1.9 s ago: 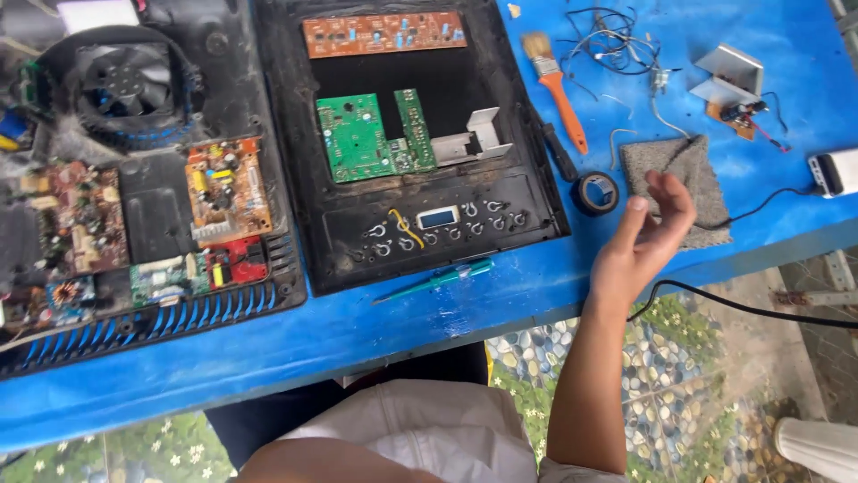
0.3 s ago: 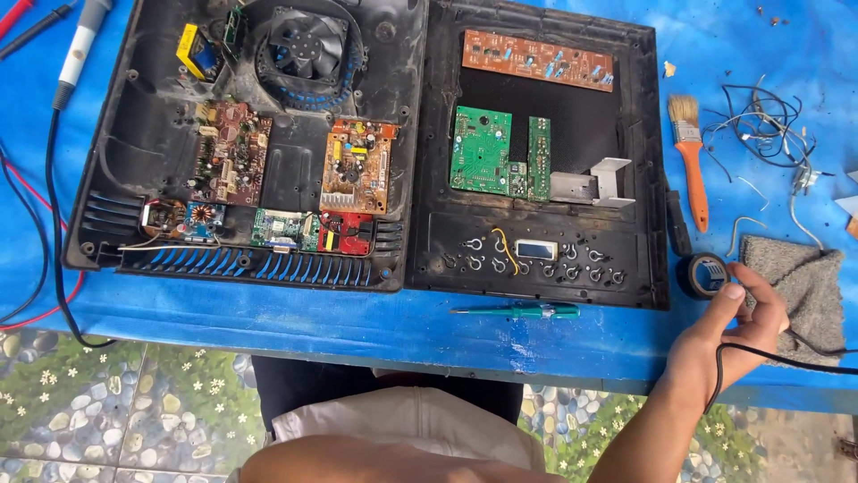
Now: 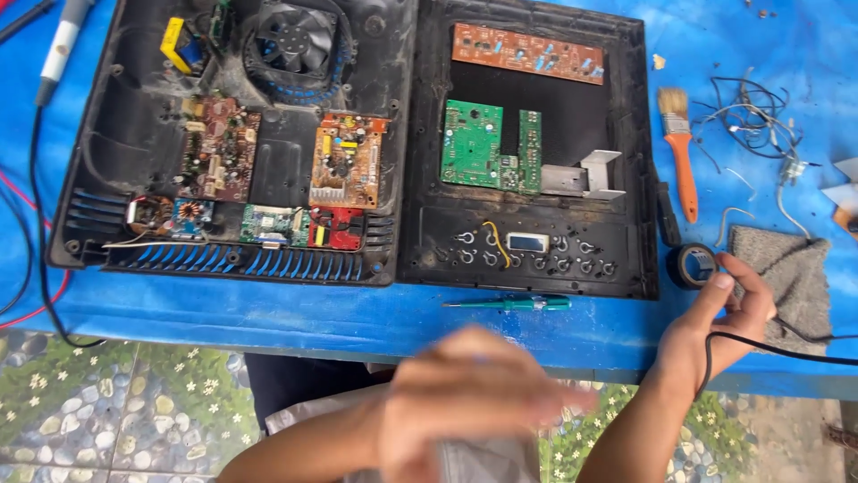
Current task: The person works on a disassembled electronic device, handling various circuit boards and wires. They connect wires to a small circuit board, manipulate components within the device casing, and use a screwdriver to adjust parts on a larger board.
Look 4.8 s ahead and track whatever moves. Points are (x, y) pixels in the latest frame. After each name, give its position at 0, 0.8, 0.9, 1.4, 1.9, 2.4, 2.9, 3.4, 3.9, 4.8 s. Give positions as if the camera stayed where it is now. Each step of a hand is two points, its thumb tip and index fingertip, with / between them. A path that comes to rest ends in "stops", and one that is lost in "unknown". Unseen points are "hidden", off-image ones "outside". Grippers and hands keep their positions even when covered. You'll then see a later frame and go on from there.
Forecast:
tangled bundle of black and white wires: (753, 121) (753, 121) (753, 121) (753, 121) (753, 121) (781, 124) (737, 124) (848, 68) (807, 130) (764, 102)
right hand: (726, 278)/(723, 261) (747, 288)/(737, 270) (748, 291)/(727, 288) outside (752, 131)/(808, 95) (816, 135)/(817, 132) (735, 129)/(762, 117) outside outside (758, 104)/(791, 84)

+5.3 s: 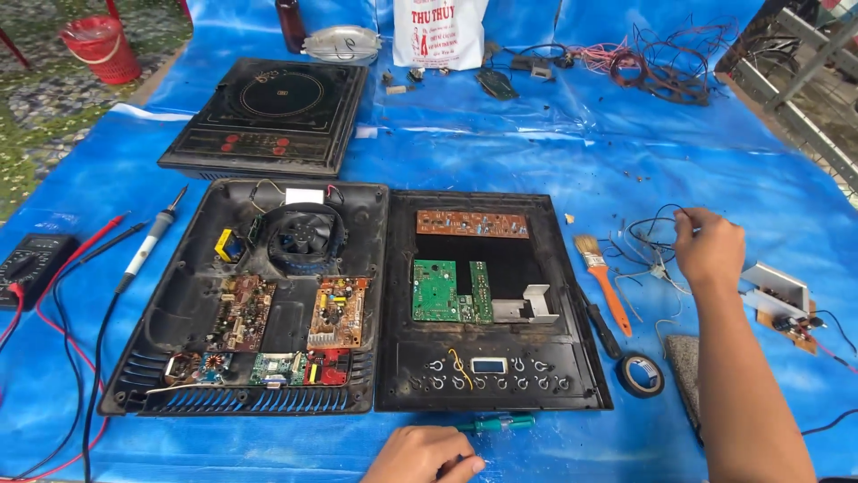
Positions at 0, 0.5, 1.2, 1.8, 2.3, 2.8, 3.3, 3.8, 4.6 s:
tangled bundle of black and white wires: (650, 241) (638, 245) (636, 257) stops
short gray wire: hidden hidden hidden (506, 309) (476, 293) (488, 297) (486, 294) (487, 297) (483, 301)
left hand: (481, 456)/(460, 469) (479, 455)/(458, 467) (480, 457)/(459, 467) (497, 302)/(464, 323) (465, 304)/(456, 307) (482, 310)/(484, 312) (480, 307)/(481, 307) (481, 310)/(480, 312) (476, 317)/(478, 316)
right hand: (678, 218)/(675, 219) (651, 256)/(659, 253) (719, 196)/(669, 216) (500, 307)/(504, 328) (492, 317)/(489, 298) (506, 319)/(504, 301) (506, 318)/(505, 308) (506, 321)/(506, 311) (500, 330)/(492, 324)

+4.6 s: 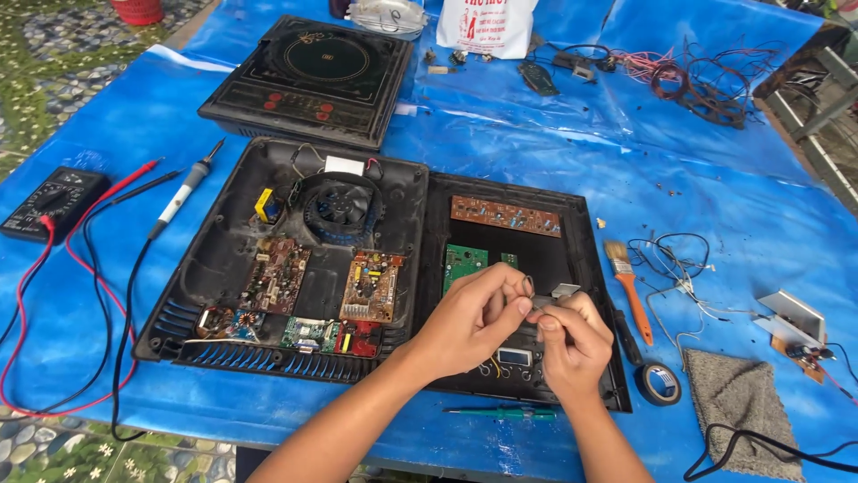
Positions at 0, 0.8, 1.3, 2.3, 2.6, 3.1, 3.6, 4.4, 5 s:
short gray wire: (531, 290) (533, 288) (535, 286) (548, 282) (542, 279) (543, 312) (547, 323) (539, 343) (538, 344)
left hand: (529, 304)/(528, 303) (526, 298)/(529, 300) (523, 289)/(533, 283) (536, 306)/(534, 274) (533, 306)/(534, 294) (536, 318)/(543, 319) (540, 333)/(517, 340) (543, 358)/(500, 373) (538, 358)/(503, 354)
right hand: (543, 320)/(531, 314) (546, 306)/(540, 305) (547, 300)/(534, 303) (579, 289)/(563, 289) (558, 293)/(550, 290) (535, 319)/(518, 345) (546, 331)/(536, 348) (546, 345)/(551, 360) (533, 351)/(563, 362)

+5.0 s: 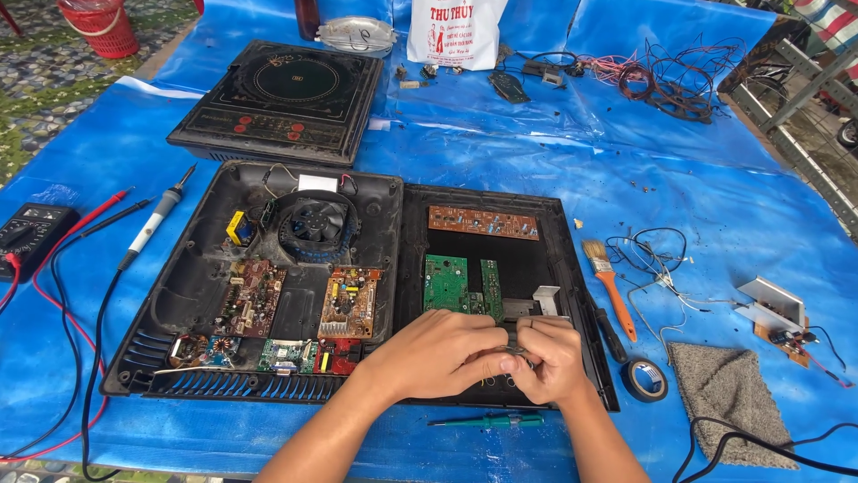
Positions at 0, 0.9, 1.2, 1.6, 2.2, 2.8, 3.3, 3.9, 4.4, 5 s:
short gray wire: (515, 349) (516, 350) (523, 343) (521, 340) (522, 340) (522, 341) (523, 342) (520, 341) (522, 329) (515, 315)
left hand: (514, 363)/(481, 361) (518, 369)/(485, 362) (515, 355)/(487, 360) (514, 356)/(482, 362) (513, 355)/(482, 361) (512, 355)/(480, 360) (514, 352)/(482, 362) (514, 355)/(478, 360) (503, 330)/(496, 331) (493, 317)/(509, 290)
right hand: (509, 356)/(542, 365) (519, 364)/(533, 361) (516, 349)/(526, 360) (515, 347)/(523, 360) (515, 347)/(520, 359) (514, 348)/(520, 359) (515, 345)/(521, 361) (513, 352)/(512, 360) (518, 337)/(524, 353) (525, 319)/(519, 358)

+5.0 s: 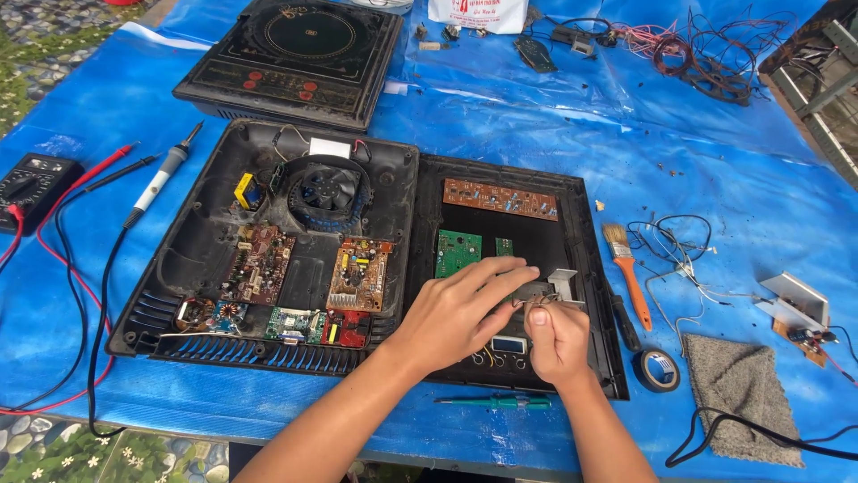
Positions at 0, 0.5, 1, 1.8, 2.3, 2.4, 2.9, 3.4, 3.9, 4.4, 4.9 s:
short gray wire: (535, 301) (520, 305) (516, 297) (510, 291) (509, 266) (514, 263) (526, 261) (514, 266) (521, 307) (515, 329) (517, 329)
left hand: (513, 301)/(532, 275) (505, 299)/(523, 279) (493, 283)/(506, 260) (511, 301)/(498, 270) (502, 290)/(508, 262) (504, 286)/(510, 272) (487, 259)/(498, 262) (493, 269)/(504, 276) (503, 289)/(517, 283) (507, 300)/(513, 300) (488, 284)/(506, 276)
right hand: (543, 305)/(533, 344) (535, 307)/(536, 344) (543, 303)/(551, 335) (554, 302)/(550, 330) (533, 293)/(517, 291) (527, 293)/(514, 289) (537, 300)/(563, 257) (546, 290)/(540, 285) (559, 291)/(550, 297) (531, 292)/(549, 330) (554, 287)/(562, 324)

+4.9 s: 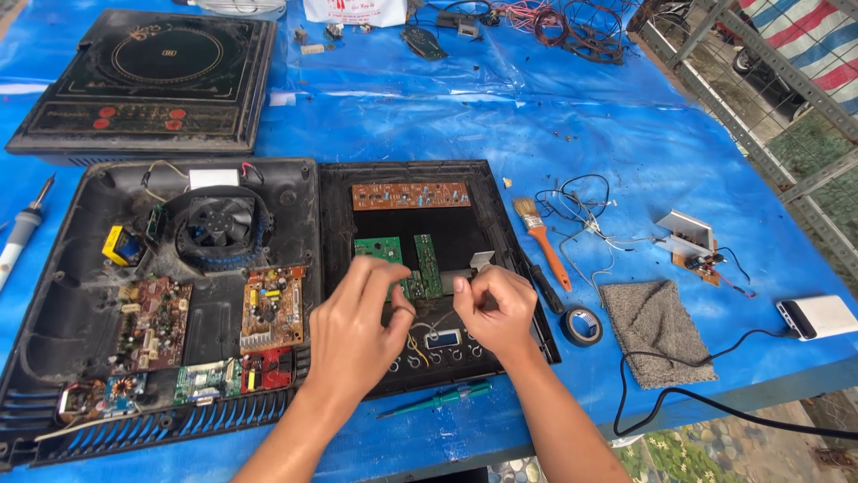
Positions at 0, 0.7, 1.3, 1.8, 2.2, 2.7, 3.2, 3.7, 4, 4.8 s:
short gray wire: (429, 325) (442, 323) (427, 309) (432, 203) (428, 121) (483, 95) (440, 113) (468, 120) (467, 119) (512, 142)
left hand: (389, 288)/(405, 276) (392, 292)/(384, 278) (383, 267)/(408, 285) (329, 146)/(313, 67) (339, 150)/(326, 79) (483, 221)/(509, 176) (491, 215)/(488, 191) (489, 221)/(499, 199) (484, 221)/(489, 214) (507, 231)/(526, 209)
right hand: (459, 274)/(474, 307) (493, 273)/(520, 276) (460, 294)/(441, 287) (475, 181)/(479, 79) (436, 178)/(475, 71) (496, 143)/(523, 57) (432, 220)/(444, 69) (503, 177)/(449, 72) (524, 127)/(450, 60) (659, 174)/(481, 110)

